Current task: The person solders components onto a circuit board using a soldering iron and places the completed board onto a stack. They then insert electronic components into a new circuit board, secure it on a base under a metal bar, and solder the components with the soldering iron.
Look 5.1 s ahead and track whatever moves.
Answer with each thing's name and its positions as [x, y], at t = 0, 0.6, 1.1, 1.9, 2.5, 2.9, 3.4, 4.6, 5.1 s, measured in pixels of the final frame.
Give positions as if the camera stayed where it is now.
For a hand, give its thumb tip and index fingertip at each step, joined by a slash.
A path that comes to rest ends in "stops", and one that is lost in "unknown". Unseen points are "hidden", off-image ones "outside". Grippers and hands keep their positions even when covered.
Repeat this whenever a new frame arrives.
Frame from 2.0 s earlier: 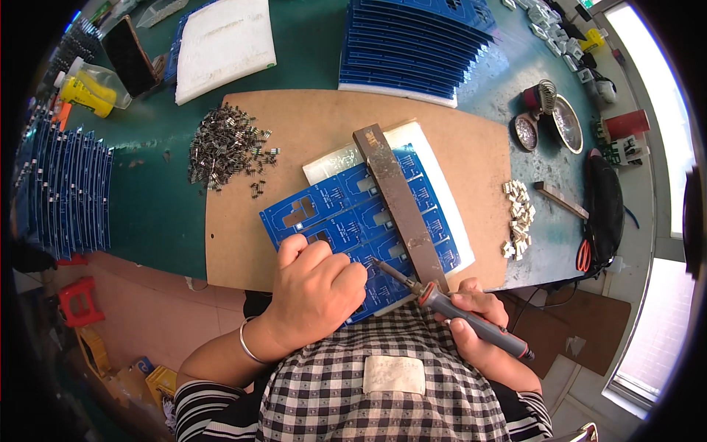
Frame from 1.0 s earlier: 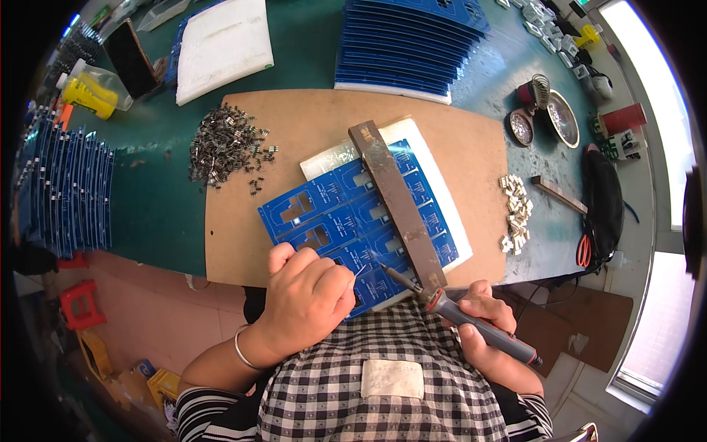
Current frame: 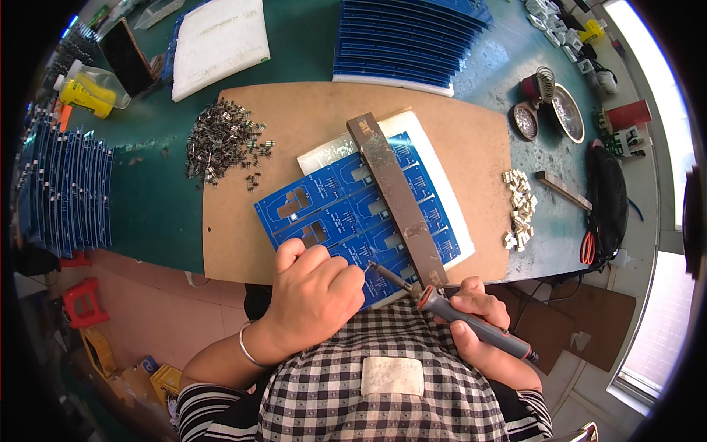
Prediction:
gray and red soldering iron: [454, 314] [455, 313] [466, 332] [461, 327] [462, 328] [472, 331] [464, 337] [471, 286] [533, 195]
thin solder wire: [367, 269] hidden hidden hidden hidden hidden [379, 296] [449, 316] [380, 179]
left hand: [350, 280]/[345, 289] [343, 272]/[344, 276] [358, 297]/[358, 301] [361, 291]/[357, 300] [360, 288]/[363, 288] [355, 296]/[355, 303] [361, 299]/[357, 307] [427, 321]/[441, 313] [350, 194]/[348, 191]
right hand: [445, 327]/[451, 304] [447, 327]/[453, 304] [461, 345]/[466, 322] [453, 340]/[458, 316] [455, 339]/[460, 316] [464, 344]/[469, 322] [457, 347]/[462, 327] [436, 326]/[463, 306] [540, 230]/[537, 187]

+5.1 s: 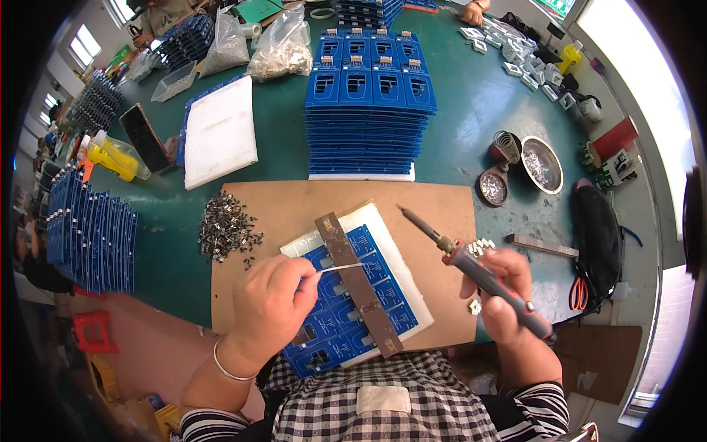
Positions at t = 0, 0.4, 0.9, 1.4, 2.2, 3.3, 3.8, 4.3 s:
gray and red soldering iron: [475, 271] [451, 277] [445, 276] [445, 272] [442, 269] [444, 286] [444, 284] [442, 280]
thin solder wire: [338, 267] [343, 255] [348, 251] [352, 247] [354, 242] [361, 256] [362, 254] hidden
left hand: [315, 279]/[311, 278] [318, 262]/[320, 268] [324, 264]/[326, 263] [327, 258]/[329, 260] [330, 256]/[330, 259] [339, 268]/[337, 269] [338, 263]/[338, 267] [344, 261]/[342, 261]
right hand: [481, 302]/[480, 262] [454, 279]/[451, 268] [446, 278]/[446, 267] [444, 273]/[445, 264] [440, 273]/[441, 262] [443, 294]/[444, 276] [443, 291]/[443, 275] [443, 287]/[441, 272]

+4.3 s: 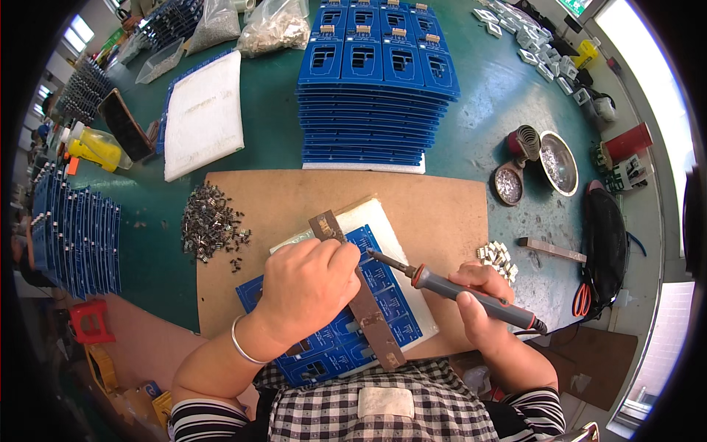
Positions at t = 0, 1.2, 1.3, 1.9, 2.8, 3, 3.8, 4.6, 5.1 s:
gray and red soldering iron: [452, 290] [464, 319] [464, 318] [460, 311] [464, 326] [464, 326] [460, 320] [479, 342] [472, 344]
thin solder wire: hidden [379, 290] [378, 290] [379, 289] [380, 289] [381, 289] hidden hidden [394, 316]
left hand: [343, 264]/[341, 267] [356, 293]/[354, 296] [356, 293]/[355, 296] [357, 285]/[355, 290] [355, 298]/[353, 304] [358, 299]/[355, 305] [362, 292]/[362, 294] [366, 312]/[369, 317] [370, 314]/[374, 318]
right hand: [453, 297]/[451, 279] [463, 328]/[465, 308] [463, 327]/[465, 307] [460, 319]/[461, 299] [465, 336]/[466, 315] [465, 336]/[466, 316] [462, 330]/[462, 310] [482, 354]/[479, 331] [474, 353]/[473, 332]

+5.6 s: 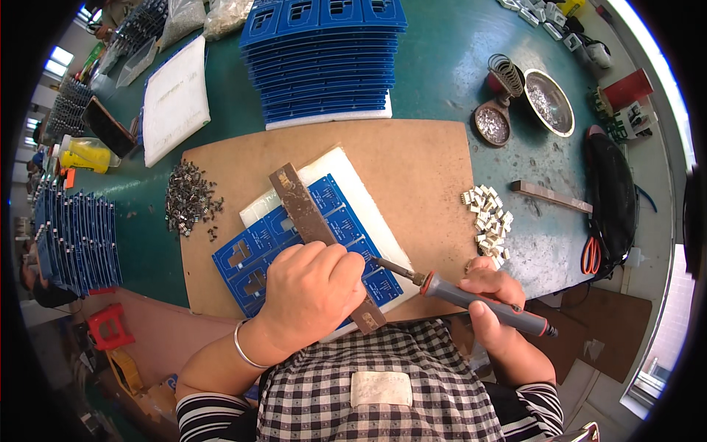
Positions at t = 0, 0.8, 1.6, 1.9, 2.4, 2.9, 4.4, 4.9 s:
gray and red soldering iron: [461, 298] [461, 291] [474, 296] [474, 297] [466, 306] [464, 304] [483, 318] [475, 326]
thin solder wire: hidden hidden [334, 261] [352, 271] [367, 275] [368, 274] [373, 292] [379, 298]
left hand: [345, 270]/[346, 274] [349, 262]/[349, 266] [322, 275]/[318, 262] [333, 276]/[336, 272] [346, 285]/[345, 283] [349, 284]/[348, 285] [352, 295]/[353, 298] [357, 304]/[359, 310]
right hand: [466, 309]/[463, 286] [465, 301]/[461, 279] [474, 304]/[470, 282] [478, 309]/[475, 285] [471, 317]/[466, 293] [468, 316]/[463, 291] [490, 331]/[485, 309] [480, 340]/[476, 317]

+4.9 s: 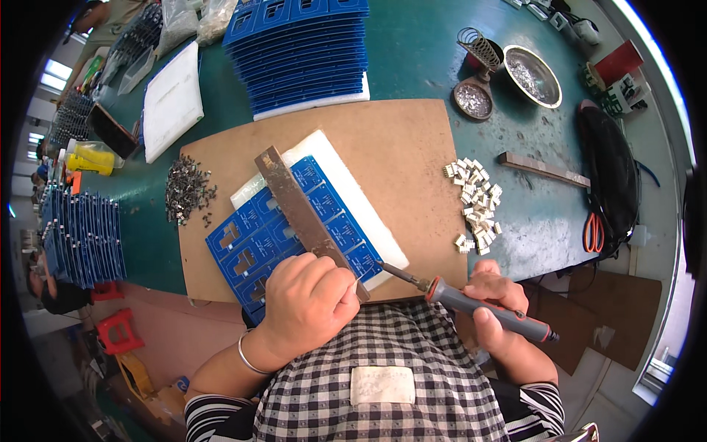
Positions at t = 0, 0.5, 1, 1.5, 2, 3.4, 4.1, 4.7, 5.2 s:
gray and red soldering iron: [466, 304] [462, 302] [460, 296] [468, 301] [467, 315] [462, 314] [554, 236] [557, 173] [562, 186]
thin solder wire: [363, 275] [365, 274] hidden hidden hidden [290, 257] hidden hidden hidden
left hand: [343, 282]/[342, 286] [344, 282]/[344, 287] [345, 273]/[345, 279] [334, 273]/[336, 265] [348, 287]/[348, 292] [275, 264]/[270, 265] [252, 301]/[252, 301] [207, 309]/[221, 316] [259, 294]/[271, 284]
right hand: [471, 317]/[468, 294] [464, 313]/[462, 290] [462, 307]/[459, 285] [471, 312]/[468, 289] [470, 326]/[469, 303] [465, 325]/[463, 305] [576, 247]/[570, 245] [571, 197]/[555, 178] [327, 229]/[334, 191]

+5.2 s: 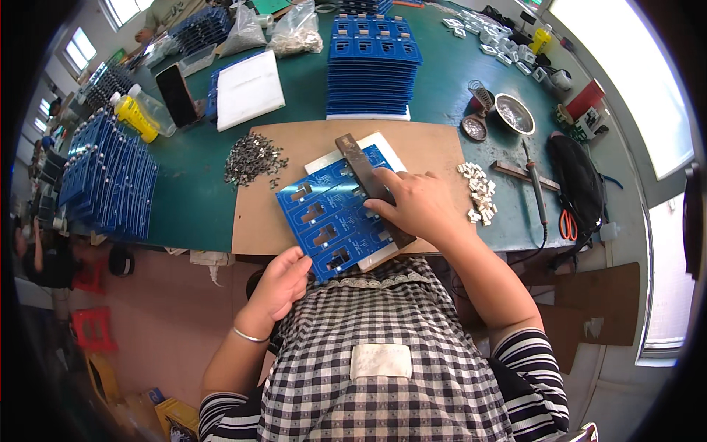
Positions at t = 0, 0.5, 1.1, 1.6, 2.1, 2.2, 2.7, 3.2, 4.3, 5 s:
thin solder wire: hidden hidden [106, 267] [111, 227] [115, 248] [116, 251] hidden hidden [187, 4] hidden
blue circuit board panel: [342, 212] [322, 199] [48, 178] [69, 148] [78, 154] stops
flat brown metal bar: [374, 190] [430, 163] [426, 146] [427, 151] [426, 150] [426, 150] [427, 160] [432, 165] stops
white foam pad with cardboard backing: [363, 201] [363, 201] [363, 201] [363, 201] [363, 201] [363, 201] [363, 201] [375, 197] outside [405, 103]
left hand: [305, 257]/[316, 252] [288, 254]/[297, 242] [54, 235]/[60, 227] [63, 174]/[68, 183] [70, 184]/[80, 197] [69, 186]/[79, 199] [93, 247]/[106, 250] [301, 310]/[302, 310] unknown
right hand: [378, 199]/[384, 175] [427, 158]/[423, 140] [431, 168]/[433, 138] [432, 171]/[436, 142] [432, 171]/[435, 141] [432, 170]/[435, 141] [442, 173]/[447, 142] [399, 263]/[388, 225] outside [479, 98]/[469, 82]

